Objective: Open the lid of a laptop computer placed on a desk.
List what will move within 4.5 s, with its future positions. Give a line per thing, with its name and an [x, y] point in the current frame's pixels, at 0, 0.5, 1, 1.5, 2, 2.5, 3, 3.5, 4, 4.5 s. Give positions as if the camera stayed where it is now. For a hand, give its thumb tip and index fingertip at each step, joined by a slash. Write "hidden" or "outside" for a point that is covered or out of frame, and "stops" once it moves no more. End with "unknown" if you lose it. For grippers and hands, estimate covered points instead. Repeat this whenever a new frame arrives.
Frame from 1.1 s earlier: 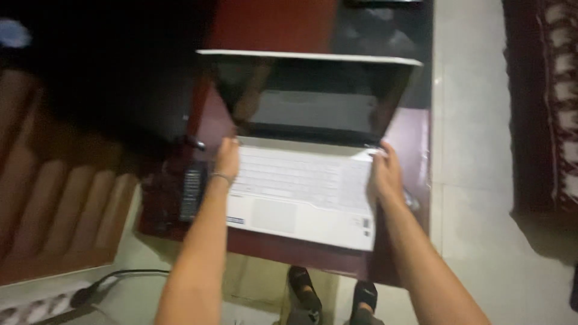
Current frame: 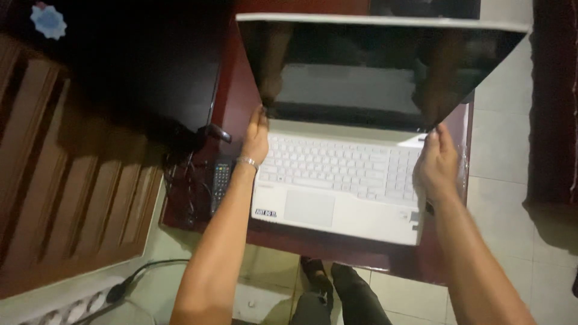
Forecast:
white laptop: [345, 135] [351, 111] [338, 140] [340, 132] [343, 133] [340, 133] [341, 125] [343, 129] [341, 134] [340, 141]
left hand: [264, 116]/[261, 106] [264, 87]/[263, 75] [268, 96]/[273, 87] [271, 102]/[274, 90] [270, 103]/[273, 91] [267, 103]/[269, 93] [268, 98]/[270, 87] [267, 97]/[271, 87] [266, 105]/[270, 94] [268, 115]/[270, 104]
right hand: [434, 135]/[431, 123] [445, 110]/[444, 96] [423, 160]/[428, 147] [422, 154]/[427, 142] [426, 146]/[426, 133] [422, 146]/[422, 133] [424, 140]/[426, 128] [434, 141]/[430, 127] [426, 150]/[428, 138] [418, 150]/[419, 138]

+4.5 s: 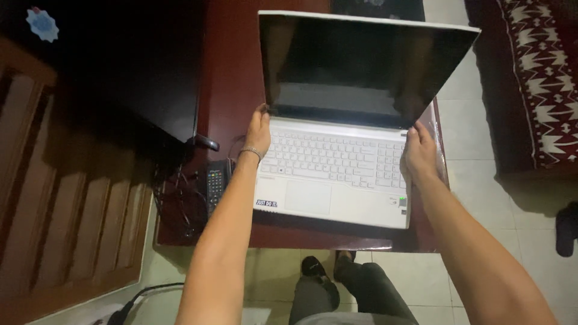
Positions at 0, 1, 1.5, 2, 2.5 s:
left hand: [266, 114]/[266, 105] [265, 121]/[261, 111] [263, 124]/[262, 130] [255, 129]/[253, 133] [254, 127]/[255, 136]
right hand: [412, 130]/[410, 120] [413, 133]/[413, 132] [407, 129]/[398, 134] [405, 126]/[395, 130] [404, 125]/[394, 131]

